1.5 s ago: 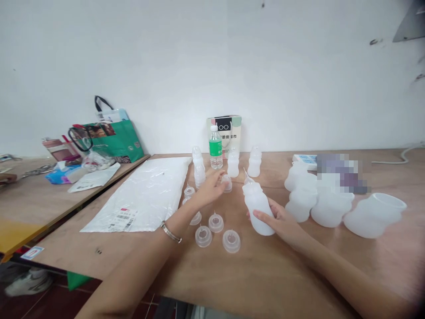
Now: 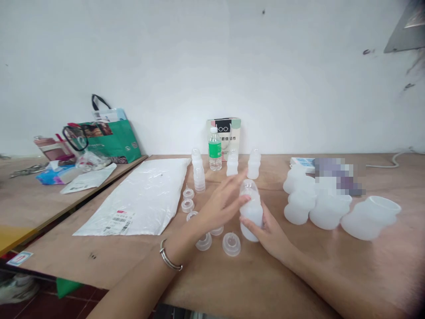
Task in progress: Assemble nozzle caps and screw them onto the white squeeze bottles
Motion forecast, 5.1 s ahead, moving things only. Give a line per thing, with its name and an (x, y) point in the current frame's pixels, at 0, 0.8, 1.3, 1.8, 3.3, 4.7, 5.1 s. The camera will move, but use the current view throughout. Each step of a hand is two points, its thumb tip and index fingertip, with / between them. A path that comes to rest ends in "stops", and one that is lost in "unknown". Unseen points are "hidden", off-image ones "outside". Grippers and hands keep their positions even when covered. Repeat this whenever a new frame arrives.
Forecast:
white squeeze bottle: (251, 216) (247, 172) stops
white squeeze bottle: (299, 206) (299, 206) (299, 206) (290, 197) (264, 210) (256, 221) (260, 227)
clear nozzle cap: (248, 189) (247, 160) stops
clear nozzle cap: (231, 244) (231, 244) (231, 244) (232, 244) (245, 191) (239, 201) (244, 196)
clear dome cover: (248, 187) (247, 158) stops
left hand: (245, 194)/(250, 172) (229, 187)/(234, 177) (248, 270)/(253, 236) (232, 256)/(240, 247) (237, 195)/(229, 171) (255, 210)/(251, 202) (240, 194)/(251, 198)
right hand: (244, 215)/(247, 201) (240, 180)/(251, 172) (298, 231)/(314, 216) (276, 206)/(293, 197) (257, 219)/(252, 197) (250, 237)/(246, 216) (255, 229)/(249, 227)

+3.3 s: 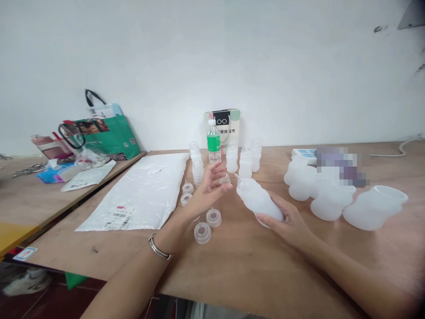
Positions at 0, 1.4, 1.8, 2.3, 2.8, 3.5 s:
white squeeze bottle: (262, 203) (252, 214) (257, 220) (260, 203) (253, 203) (252, 201)
clear nozzle cap: (242, 184) (235, 195) (241, 189) (254, 180) (239, 186) (243, 186)
clear dome cover: (225, 180) (225, 180) (225, 180) (227, 179) (231, 178) (242, 183)
left hand: (234, 188)/(226, 164) (252, 203)/(249, 195) (236, 187)/(249, 191) (232, 184)/(234, 175) (232, 181)/(236, 170) (255, 216)/(248, 171)
right hand: (255, 212)/(250, 190) (247, 230)/(244, 209) (252, 223)/(247, 220) (252, 207)/(252, 193) (248, 214)/(247, 202) (246, 210)/(248, 200)

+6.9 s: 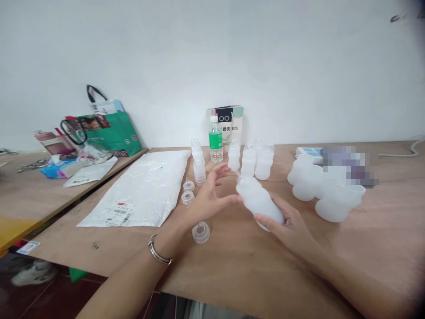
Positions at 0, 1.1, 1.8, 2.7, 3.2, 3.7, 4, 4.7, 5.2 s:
white squeeze bottle: (261, 204) (256, 214) (258, 219) (257, 217) (261, 213) (241, 180) (224, 163) stops
white squeeze bottle: (338, 203) (338, 203) (338, 203) (338, 203) (338, 203) (338, 203) (338, 203) (338, 203) (290, 206)
clear nozzle cap: (242, 183) (241, 190) (245, 190) (244, 191) (249, 192) (232, 161) (223, 149) stops
clear dome cover: (199, 162) (199, 162) (199, 161) (244, 186) (248, 189) (230, 158) (224, 146) stops
left hand: (240, 200)/(229, 164) (249, 199)/(243, 190) (212, 166)/(208, 151) (249, 213)/(247, 177) (260, 229)/(252, 180) (245, 187)/(230, 151) (230, 161)/(220, 135) (207, 142)/(208, 145) (193, 183)/(191, 181)
right hand: (255, 213)/(253, 195) (252, 224)/(250, 203) (249, 224)/(245, 208) (249, 223)/(247, 208) (254, 225)/(252, 204) (253, 214)/(258, 189) (253, 218)/(250, 197) (329, 178)/(353, 169) (280, 204)/(290, 187)

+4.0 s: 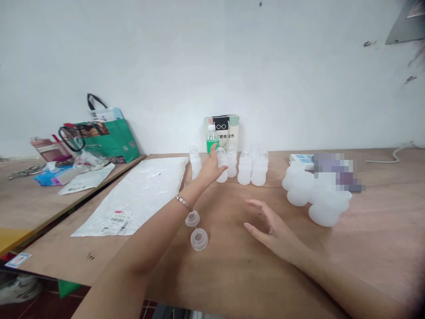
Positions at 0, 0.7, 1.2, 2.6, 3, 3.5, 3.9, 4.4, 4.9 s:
white squeeze bottle: (327, 208) (327, 208) (285, 212) (250, 212) (251, 219) (252, 212) (252, 214) (254, 231) (255, 230)
clear nozzle cap: (188, 192) (188, 192) (187, 192) (235, 202) (236, 208) (240, 197) (240, 199) (238, 202) (237, 201)
left hand: (228, 168)/(218, 143) (205, 151)/(206, 153) (192, 190)/(189, 187) (242, 213)/(239, 199) (242, 223)/(249, 200) (238, 206)/(236, 182) (244, 212)/(237, 191) (244, 211)/(245, 203) (243, 207)/(245, 204)
right hand: (250, 224)/(247, 203) (318, 184)/(339, 176) (275, 210)/(284, 193) (252, 221)/(253, 215) (249, 229)/(250, 220) (247, 223)/(246, 207) (245, 224)/(244, 209) (250, 238)/(241, 219) (250, 233)/(244, 220)

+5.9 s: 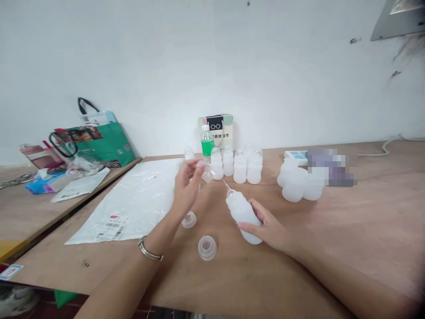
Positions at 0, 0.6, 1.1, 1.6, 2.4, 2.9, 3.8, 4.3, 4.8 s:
white squeeze bottle: (245, 218) (246, 221) (246, 221) (244, 216) (229, 172) stops
white squeeze bottle: (294, 187) (294, 187) (294, 187) (294, 187) (294, 187) (294, 187) (251, 205) (248, 209) (251, 209)
clear nozzle cap: (231, 195) (229, 200) (231, 199) (234, 196) (229, 158) stops
clear nozzle cap: (189, 219) (189, 219) (189, 219) (189, 219) (189, 219) (189, 219) (218, 197) (226, 199) (230, 205)
clear dome cover: (207, 174) (226, 194) (228, 195) (230, 192) (228, 154) stops
left hand: (201, 166)/(201, 161) (226, 196)/(227, 181) (227, 197)/(227, 185) (233, 202)/(231, 181) (234, 173)/(225, 148) (207, 170)/(212, 169) (224, 205)/(220, 193) (231, 206)/(230, 192) (232, 213)/(239, 200)
right hand: (239, 223)/(240, 211) (238, 225)/(241, 216) (239, 224)/(235, 210) (237, 220)/(235, 206) (259, 203)/(258, 191) (296, 173)/(301, 165) (243, 217)/(248, 197) (247, 220)/(245, 203) (248, 217)/(245, 199)

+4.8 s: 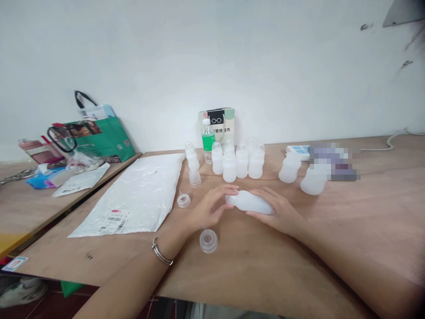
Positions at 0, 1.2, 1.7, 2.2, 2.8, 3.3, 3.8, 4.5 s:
white squeeze bottle: (253, 203) (251, 203) (252, 205) (249, 213) (252, 218) (248, 216) (250, 203) (248, 206)
clear nozzle cap: (232, 198) (229, 196) (228, 197) (229, 203) (227, 199) (232, 191) (241, 182) (235, 189)
clear dome cover: (194, 174) (194, 174) (194, 174) (194, 174) (194, 174) (194, 174) (196, 173) (232, 186)
left hand: (233, 208)/(241, 194) (231, 197)/(231, 194) (234, 202)/(231, 194) (237, 207)/(233, 199) (235, 206)/(233, 194) (223, 191)/(229, 185) (199, 173)/(197, 165) (233, 198)/(233, 175)
right hand: (249, 212)/(247, 193) (249, 213)/(247, 195) (248, 215)/(245, 198) (241, 226)/(240, 210) (247, 219)/(237, 209) (241, 218)/(237, 207) (243, 206)/(243, 193) (240, 212)/(241, 202)

